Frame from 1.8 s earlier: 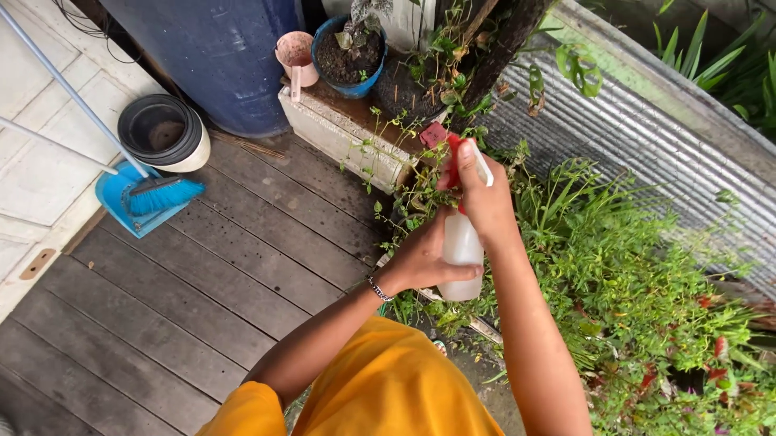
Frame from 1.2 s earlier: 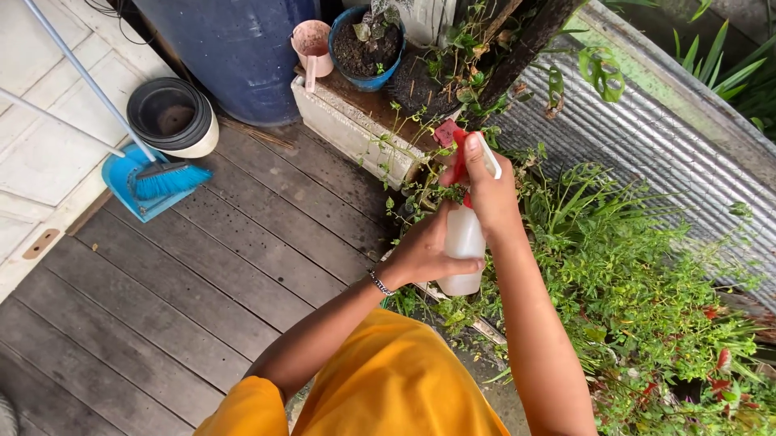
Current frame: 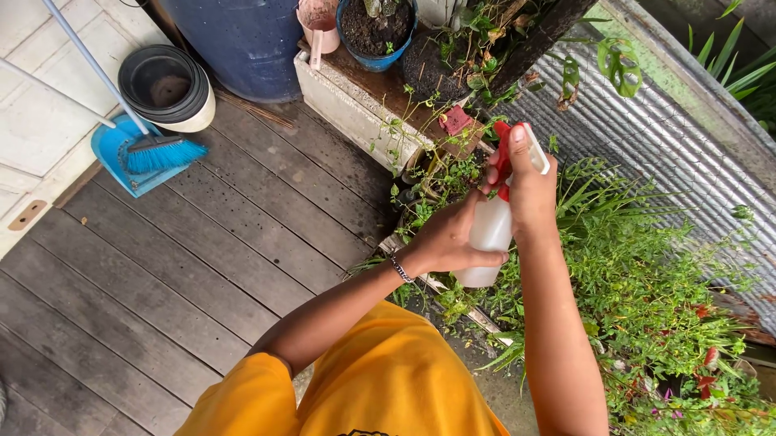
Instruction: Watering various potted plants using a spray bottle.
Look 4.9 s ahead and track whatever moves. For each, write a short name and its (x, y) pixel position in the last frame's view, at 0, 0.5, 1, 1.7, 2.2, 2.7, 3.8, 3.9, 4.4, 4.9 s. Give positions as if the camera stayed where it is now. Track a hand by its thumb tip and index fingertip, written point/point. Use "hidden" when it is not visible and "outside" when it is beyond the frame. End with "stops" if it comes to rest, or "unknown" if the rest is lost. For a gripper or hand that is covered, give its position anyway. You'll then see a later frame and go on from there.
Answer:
translucent spray bottle with red and white trigger: (493, 216) (501, 219) (503, 222) (498, 219) (491, 213) (488, 211) (485, 210) (483, 210) (481, 211) (501, 269)
left hand: (504, 262)/(490, 179) (509, 265)/(504, 204) (511, 265)/(507, 203) (505, 257)/(497, 202) (494, 248)/(493, 204) (493, 245)/(491, 198) (489, 244)/(484, 200) (489, 244)/(485, 197) (485, 244)/(482, 201) (499, 307)/(510, 264)
right hand: (517, 129)/(490, 149) (524, 130)/(503, 151) (524, 136)/(506, 161) (526, 136)/(503, 152) (519, 134)/(505, 161) (518, 132)/(501, 161) (518, 133)/(494, 158) (516, 132)/(496, 156) (507, 134)/(490, 152) (517, 231)/(534, 206)

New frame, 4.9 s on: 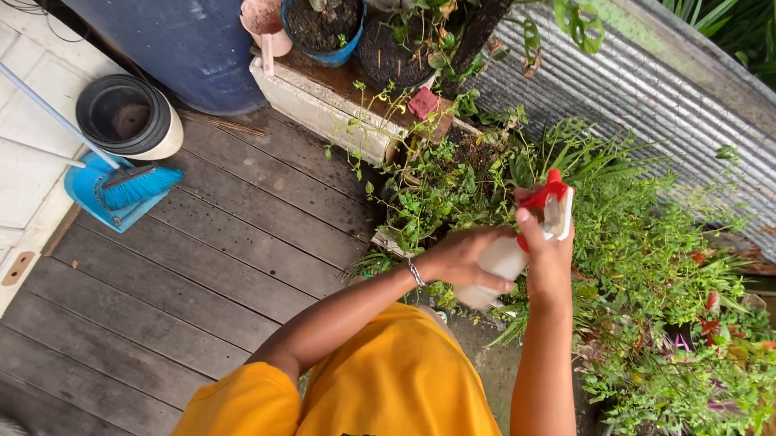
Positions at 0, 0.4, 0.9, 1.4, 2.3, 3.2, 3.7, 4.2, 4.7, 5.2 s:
translucent spray bottle with red and white trigger: (509, 252) (506, 316) (502, 372) outside outside outside outside stops
left hand: (510, 291)/(518, 246) (501, 349)/(512, 309) (492, 409)/(507, 358) outside/(493, 419) outside outside outside outside stops
right hand: (522, 212)/(539, 184) (531, 265)/(528, 249) (522, 335)/(528, 306) outside/(539, 410) outside outside (525, 431)/outside (529, 428)/outside (534, 431)/outside (536, 435)/outside

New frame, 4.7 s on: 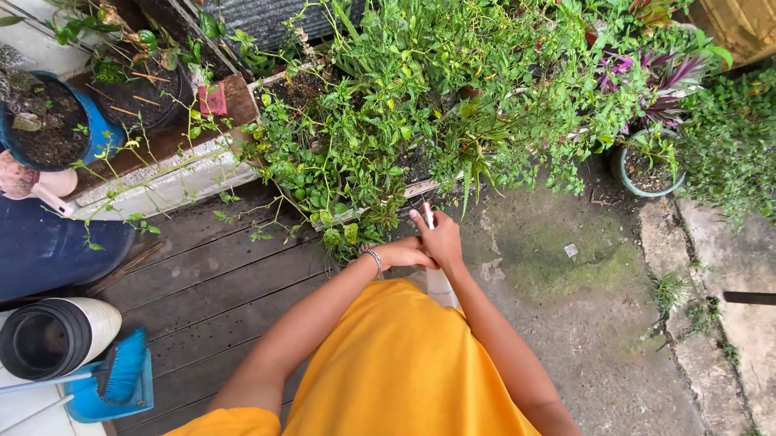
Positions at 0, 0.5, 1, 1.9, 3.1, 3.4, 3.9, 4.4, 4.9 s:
translucent spray bottle with red and white trigger: (436, 256) (439, 257) (444, 263) (539, 252) (593, 272) (662, 300) (751, 281) outside (773, 97)
left hand: (436, 267)/(440, 261) (438, 268)/(444, 258) (446, 274)/(450, 262) (539, 267)/(534, 256) (598, 299)/(601, 278) (645, 320)/(651, 310) (715, 297)/(728, 293) outside outside
right hand: (412, 213)/(430, 229) (418, 214)/(431, 232) (435, 218)/(437, 234) (534, 209)/(532, 225) (586, 290)/(598, 237) (651, 309)/(665, 255) (752, 271)/outside outside (772, 53)/(756, 66)

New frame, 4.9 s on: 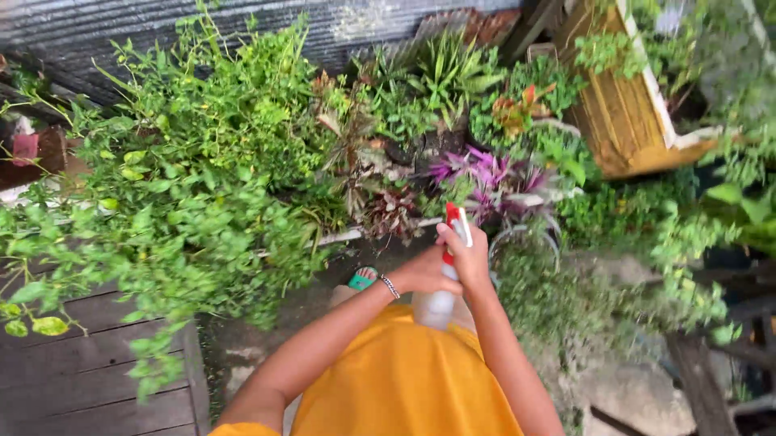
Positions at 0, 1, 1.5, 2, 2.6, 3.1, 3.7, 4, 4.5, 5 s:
translucent spray bottle with red and white trigger: (445, 270) (472, 238) (471, 236) (471, 237) (472, 236) (472, 236) (474, 236) stops
left hand: (460, 289)/(468, 266) (487, 245)/(488, 235) (486, 245)/(487, 235) (486, 247)/(488, 234) (489, 246)/(491, 230) (487, 245)/(489, 234) (489, 246)/(490, 234) (491, 246)/(492, 235) (494, 243)/(495, 234) (494, 242)/(497, 229)
right hand: (441, 229)/(444, 234) (468, 187)/(464, 196) (469, 184)/(463, 189) (471, 186)/(465, 196) (470, 185)/(466, 196) (470, 185)/(465, 195) (475, 184)/(469, 196) (479, 183)/(473, 196) stops

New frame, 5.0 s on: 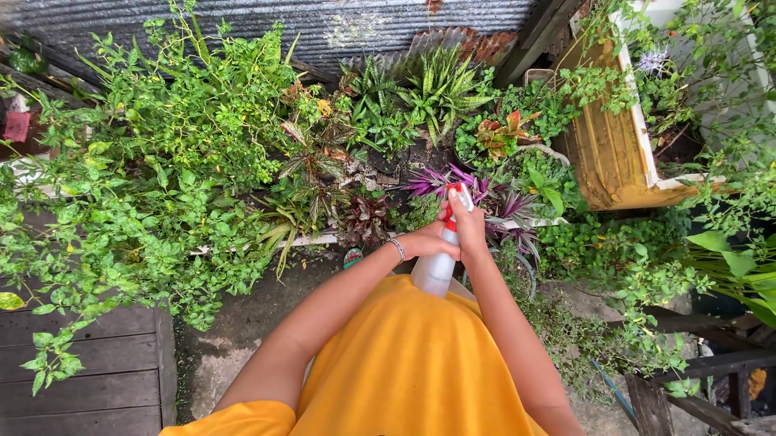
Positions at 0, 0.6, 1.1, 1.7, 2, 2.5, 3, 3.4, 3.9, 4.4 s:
left hand: (458, 256)/(464, 243) (458, 257)/(464, 249) (459, 257)/(465, 247) (459, 258)/(466, 246) (458, 257)/(465, 243) (454, 253)/(463, 239) (451, 247)/(454, 234) stops
right hand: (452, 193)/(445, 203) (454, 192)/(447, 200) (455, 192)/(447, 204) (455, 192)/(446, 201) (455, 191)/(446, 198) (447, 189)/(440, 195) (433, 186)/(432, 198) stops

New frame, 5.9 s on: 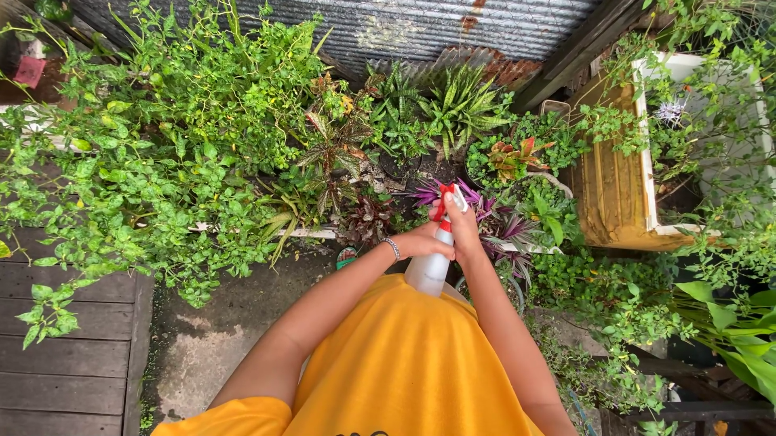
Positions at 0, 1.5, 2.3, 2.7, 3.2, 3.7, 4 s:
translucent spray bottle with red and white trigger: (439, 243) (450, 260) (449, 280) (463, 285) (484, 322) (476, 289) (460, 280)
left hand: (452, 256)/(457, 248) (463, 279)/(456, 265) (452, 303)/(451, 294) (469, 306)/(471, 292) (502, 337)/(505, 292) (494, 295)/(511, 252) (484, 265)/(475, 261)
right hand: (447, 194)/(440, 198) (673, 350)/(609, 248) (454, 309)/(468, 241) (443, 314)/(458, 258) (457, 317)/(484, 286) (446, 304)/(472, 273) (433, 304)/(462, 267)

